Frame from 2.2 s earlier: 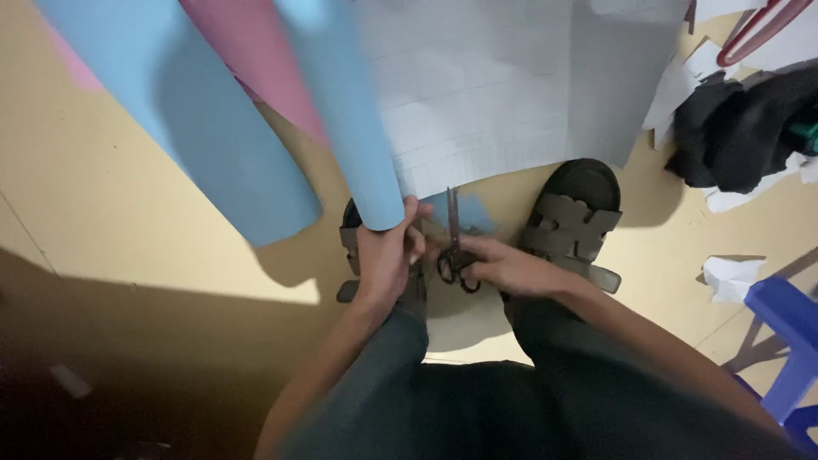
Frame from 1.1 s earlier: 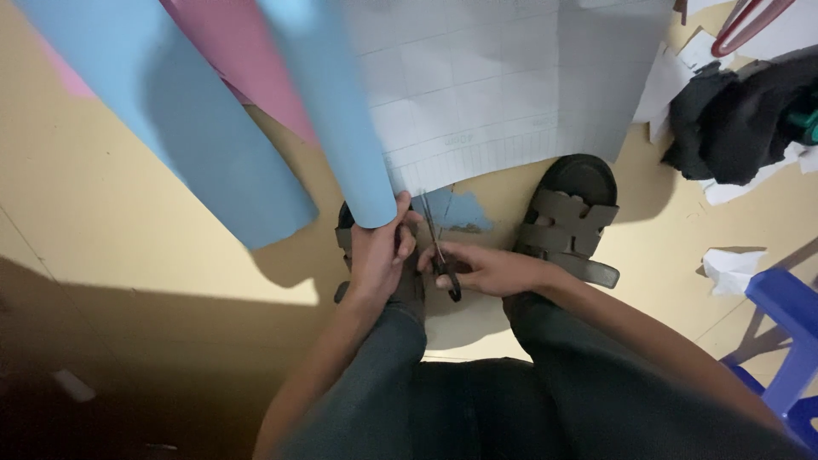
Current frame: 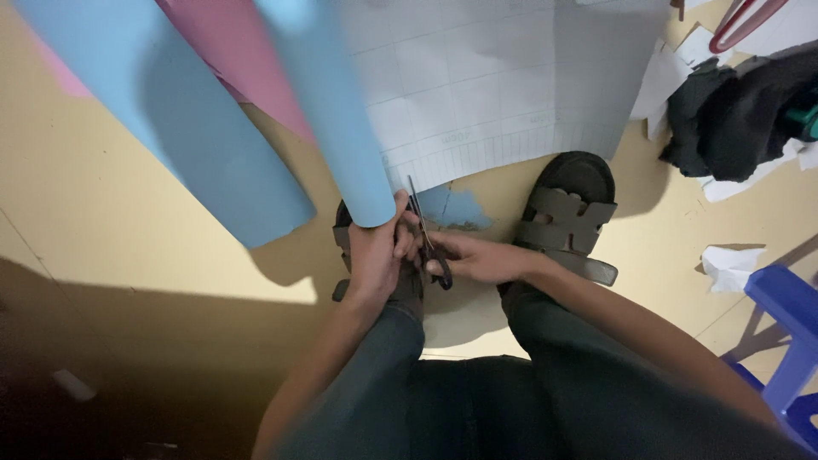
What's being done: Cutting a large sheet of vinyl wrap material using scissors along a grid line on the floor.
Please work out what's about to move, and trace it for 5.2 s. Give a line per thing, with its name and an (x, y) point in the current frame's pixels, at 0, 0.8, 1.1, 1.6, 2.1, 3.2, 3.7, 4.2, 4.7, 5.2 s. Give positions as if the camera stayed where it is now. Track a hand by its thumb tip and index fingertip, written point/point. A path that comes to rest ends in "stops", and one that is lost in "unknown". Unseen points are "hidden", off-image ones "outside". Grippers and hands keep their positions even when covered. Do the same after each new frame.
right hand: (423, 264)/(404, 249) (424, 261)/(403, 244) (428, 260)/(411, 249) (428, 260)/(408, 242) (425, 257)/(403, 230) (427, 255)/(409, 234) (424, 254)/(403, 227) (424, 254)/(403, 236) (424, 257)/(403, 241) (427, 254)/(405, 242)

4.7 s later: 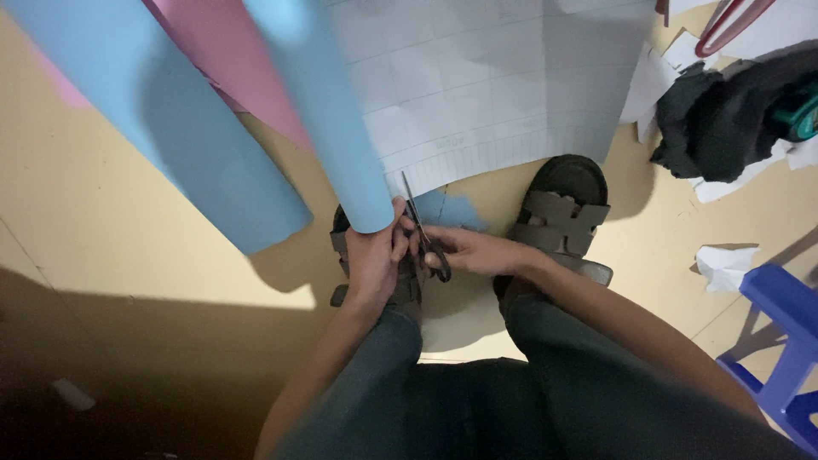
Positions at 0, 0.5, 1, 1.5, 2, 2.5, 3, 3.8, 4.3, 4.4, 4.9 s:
right hand: (420, 261)/(399, 245) (422, 258)/(402, 247) (421, 256)/(400, 235) (420, 252)/(406, 250) (423, 247)/(403, 241) (423, 250)/(409, 252) (423, 248)/(411, 251) (425, 251)/(415, 256) (425, 249)/(416, 253) (424, 249)/(415, 252) (423, 242)/(413, 250)

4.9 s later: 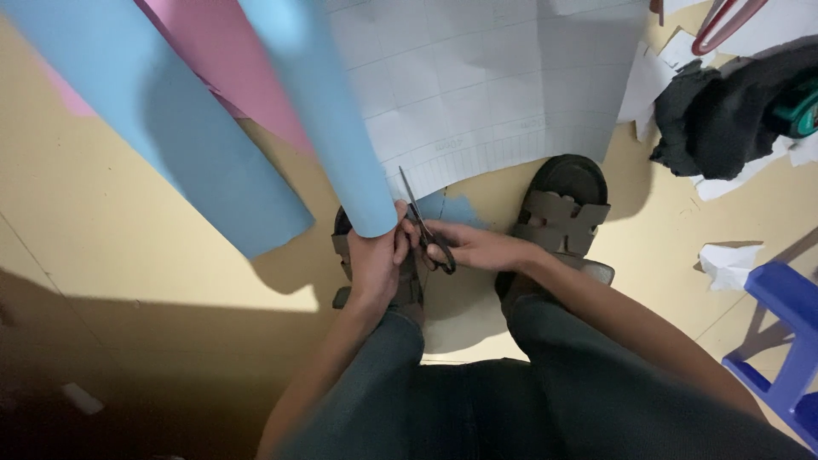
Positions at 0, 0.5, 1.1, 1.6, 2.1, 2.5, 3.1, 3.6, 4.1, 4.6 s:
right hand: (421, 244)/(413, 252) (425, 247)/(406, 234) (422, 243)/(407, 242) (423, 244)/(413, 248) (423, 234)/(409, 238) (426, 244)/(411, 241) (423, 241)/(406, 230) (421, 236)/(413, 245) (423, 230)/(419, 244) (423, 228)/(413, 237)

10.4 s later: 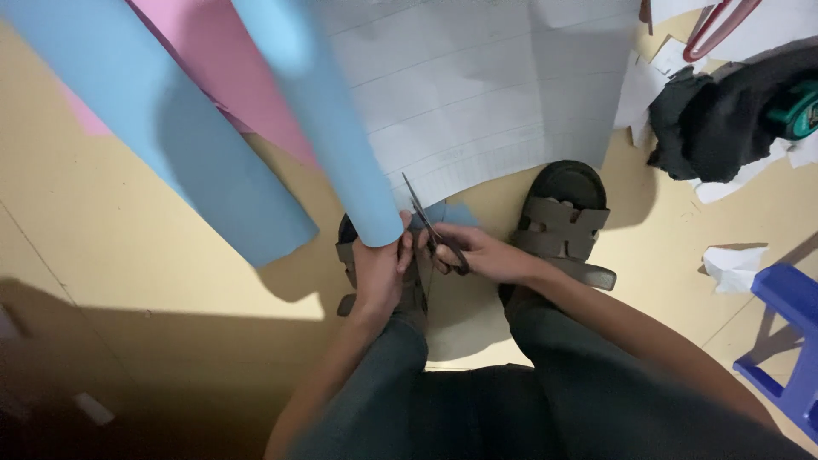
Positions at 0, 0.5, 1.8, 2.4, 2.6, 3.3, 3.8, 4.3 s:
right hand: (428, 244)/(425, 259) (422, 244)/(422, 254) (423, 238)/(409, 245) (434, 233)/(414, 240) (428, 234)/(412, 234) (429, 234)/(412, 242) (436, 234)/(417, 238) (431, 234)/(414, 227)

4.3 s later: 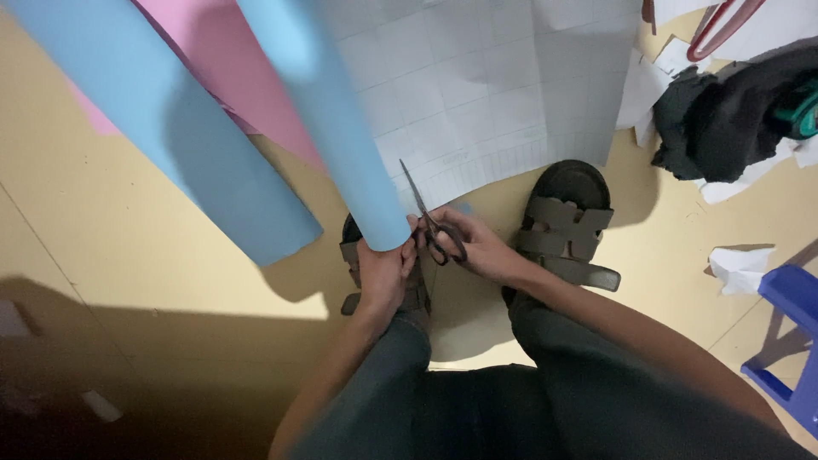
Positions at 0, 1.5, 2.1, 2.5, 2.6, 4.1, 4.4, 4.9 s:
right hand: (433, 233)/(416, 227) (433, 232)/(425, 235) (432, 225)/(421, 224) (422, 241)/(419, 228) (423, 244)/(416, 231) (431, 228)/(432, 248) stops

